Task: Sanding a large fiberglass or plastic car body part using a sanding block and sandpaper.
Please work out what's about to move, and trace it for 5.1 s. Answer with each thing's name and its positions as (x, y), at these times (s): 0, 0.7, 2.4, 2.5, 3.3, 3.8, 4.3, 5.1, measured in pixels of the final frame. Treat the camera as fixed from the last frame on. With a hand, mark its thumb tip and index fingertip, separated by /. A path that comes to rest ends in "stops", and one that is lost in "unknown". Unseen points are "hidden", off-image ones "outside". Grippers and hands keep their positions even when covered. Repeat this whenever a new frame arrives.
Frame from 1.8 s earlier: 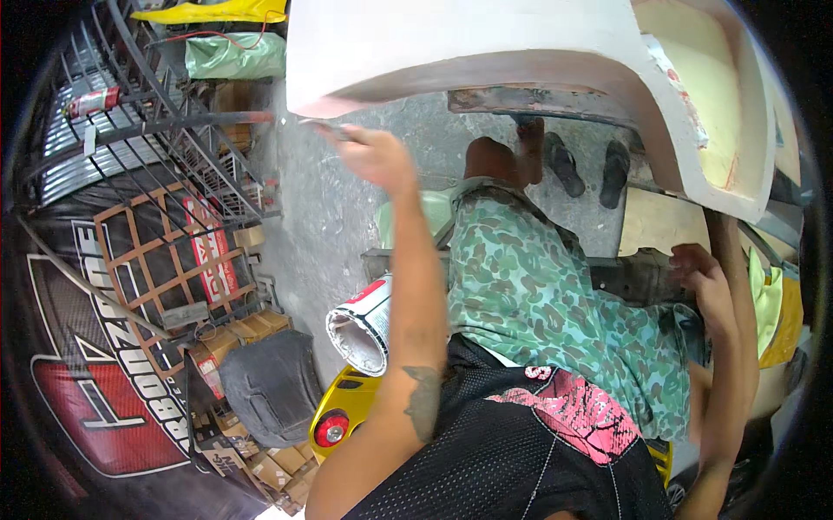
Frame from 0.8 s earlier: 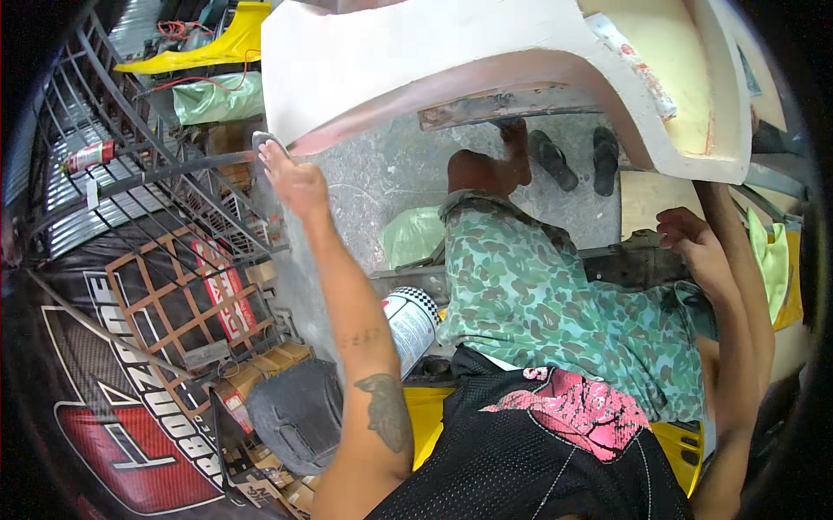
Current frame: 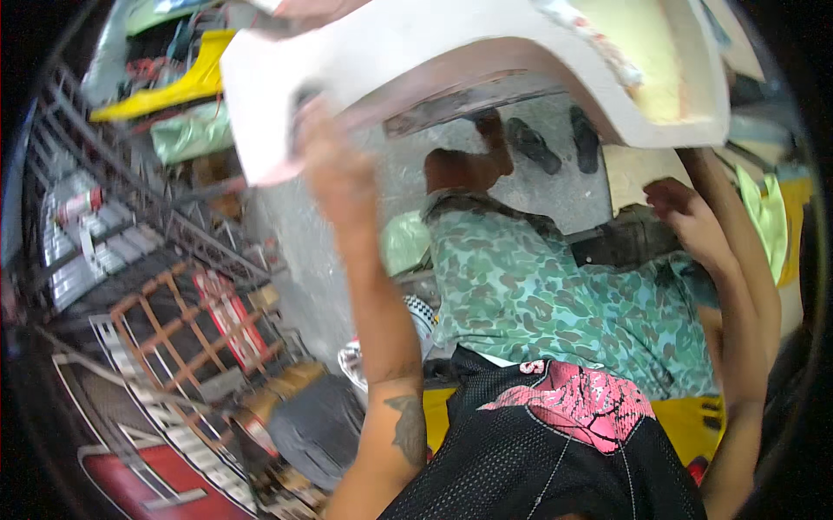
dark gray folded sandpaper: (305, 110) (519, 62) (579, 107) (583, 123) (530, 81) (620, 227) (691, 225) (694, 212)
left hand: (349, 148)/(323, 101) (591, 56)/(595, 9) (572, 129)/(551, 82) (563, 143)/(547, 97) (558, 109)/(529, 72) (612, 213)/(612, 183) (671, 175)/(602, 100) (642, 180)/(613, 126)
right hand: (664, 215)/(648, 194) (658, 209)/(646, 196) (658, 217)/(642, 196) (658, 216)/(642, 195) (649, 219)/(634, 198) (658, 244)/(632, 199) (690, 236)/(690, 216) (691, 219)/(688, 202)

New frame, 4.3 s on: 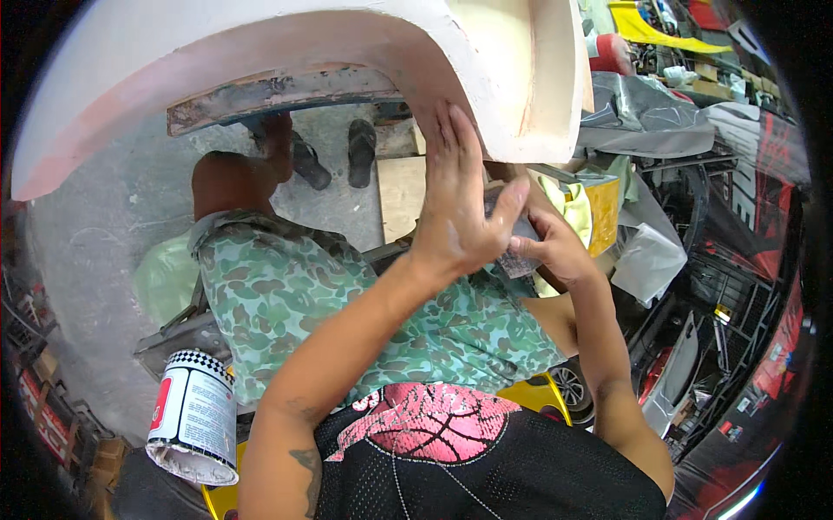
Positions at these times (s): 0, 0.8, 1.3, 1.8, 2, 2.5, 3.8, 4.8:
dark gray folded sandpaper: (513, 234) (512, 222) (516, 214) (514, 213) (516, 213) (517, 213) (512, 213) (612, 208)
left hand: (521, 192)/(459, 112) (473, 195)/(452, 140) (450, 179)/(446, 161) (448, 163)/(442, 157) (426, 159)/(422, 146) (418, 141)/(419, 137) (429, 150)/(424, 148) (411, 152)/(412, 145)
right hand: (514, 243)/(509, 225) (512, 228)/(502, 213) (520, 217)/(510, 200) (515, 218)/(508, 201) (519, 218)/(512, 201) (519, 217)/(510, 199) (511, 219)/(506, 199) (606, 212)/(612, 209)

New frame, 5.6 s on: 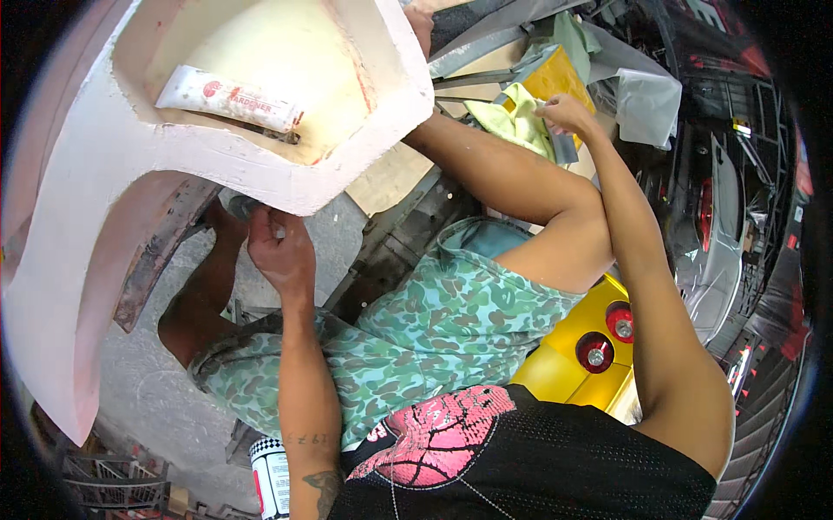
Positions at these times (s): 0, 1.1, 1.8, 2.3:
left hand: (284, 201)/(284, 200) (278, 208)/(267, 199) (241, 215)/(249, 196) (274, 205)/(266, 191)
right hand: (535, 113)/(547, 117) (522, 111)/(534, 120) (527, 111)/(533, 103) (522, 107)/(526, 99)

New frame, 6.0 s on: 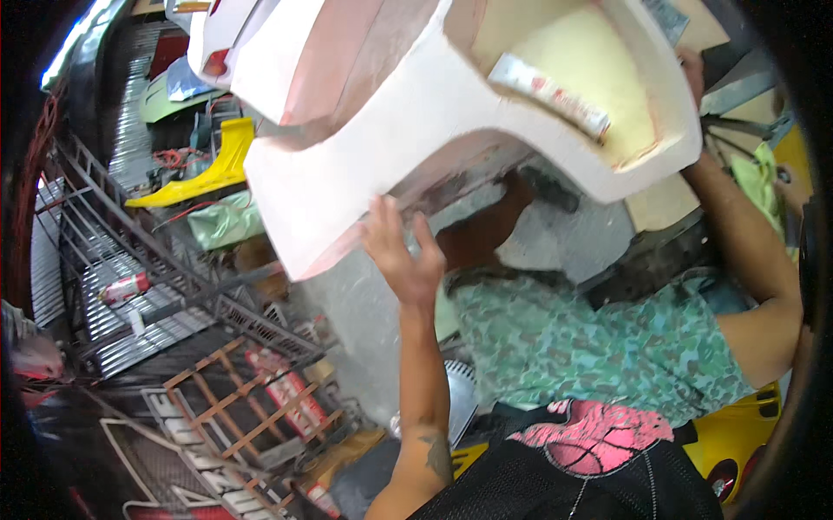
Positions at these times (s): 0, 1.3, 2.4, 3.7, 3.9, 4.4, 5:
dark gray folded sandpaper: hidden (774, 214) (777, 192) (778, 212) (781, 211) (790, 203) (790, 203)
left hand: (411, 221)/(390, 206) (527, 244)/(519, 230) (534, 242)/(526, 233) (523, 245)/(516, 234) stops
right hand: (774, 180)/(772, 168) (755, 180)/(762, 170) (763, 179)/(767, 167) (757, 174)/(763, 165) (760, 174)/(765, 165) (693, 176)/(682, 112) (724, 152)/(727, 128)

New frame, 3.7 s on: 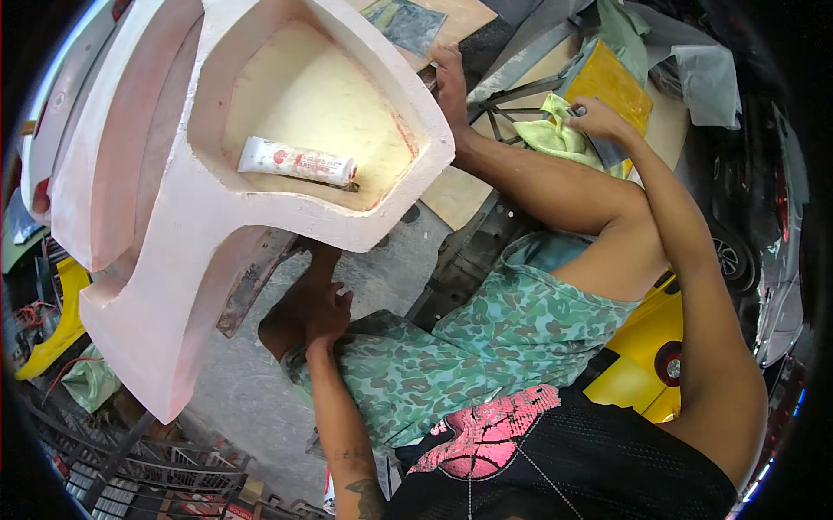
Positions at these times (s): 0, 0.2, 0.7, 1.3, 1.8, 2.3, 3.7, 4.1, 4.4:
dark gray folded sandpaper: (603, 143) (606, 140) (604, 132) (604, 132) (588, 125) (591, 76) (333, 239) (200, 263) (371, 252)
left hand: (351, 293)/(342, 285) (352, 291)/(344, 283) (351, 293)/(342, 284) (350, 292)/(340, 281) (418, 236)/(363, 193) (280, 275)/(283, 265) (271, 270)/(280, 257) (313, 248)/(308, 241) (309, 251)/(315, 248)
right hand: (568, 122)/(574, 110) (571, 120)/(575, 109) (474, 165)/(441, 109) (509, 123)/(509, 99) (572, 113)/(587, 113) (591, 75)/(564, 49) (409, 316)/(332, 265) (241, 252)/(206, 206) (426, 258)/(371, 230)

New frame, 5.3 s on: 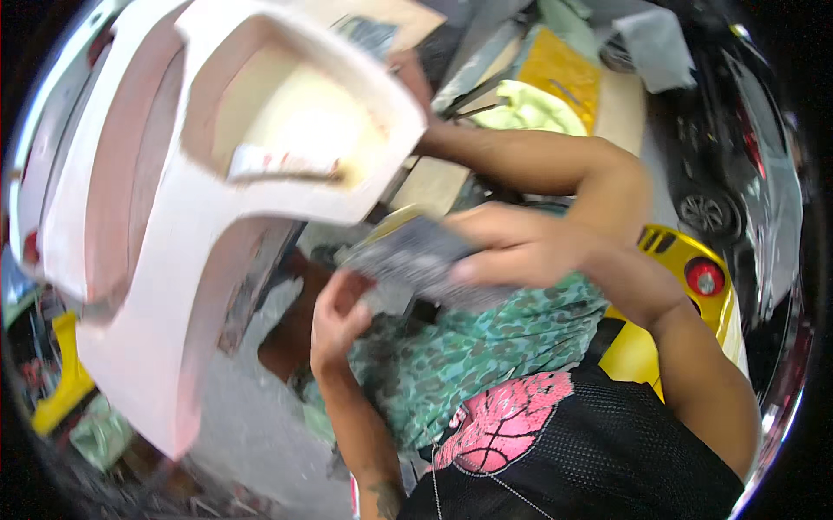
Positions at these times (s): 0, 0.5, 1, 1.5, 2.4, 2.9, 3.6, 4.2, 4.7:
dark gray folded sandpaper: (423, 260) (264, 337) (216, 305) (251, 360) (336, 302) (378, 294) (389, 330) (392, 317) (371, 315)
off-white rectangular sanding block: hidden hidden hidden (650, 79) (331, 294) (353, 264) (380, 335) (374, 325) (369, 316)
left hand: (367, 308)/(360, 268) (244, 372)/(220, 347) (169, 392)/(173, 318) (229, 363)/(227, 304) (336, 325)/(300, 267) (376, 314)/(308, 270) (390, 352)/(334, 333) (369, 336)/(327, 319) (345, 340)/(308, 311)
right hand: (458, 281)/(420, 265) (521, 51)/(499, 24) (517, 179)/(515, 173) (642, 97)/(640, 70) (404, 322)/(367, 298) (420, 367)/(378, 285) (453, 388)/(363, 331) (429, 332)/(404, 321) (424, 340)/(380, 313)

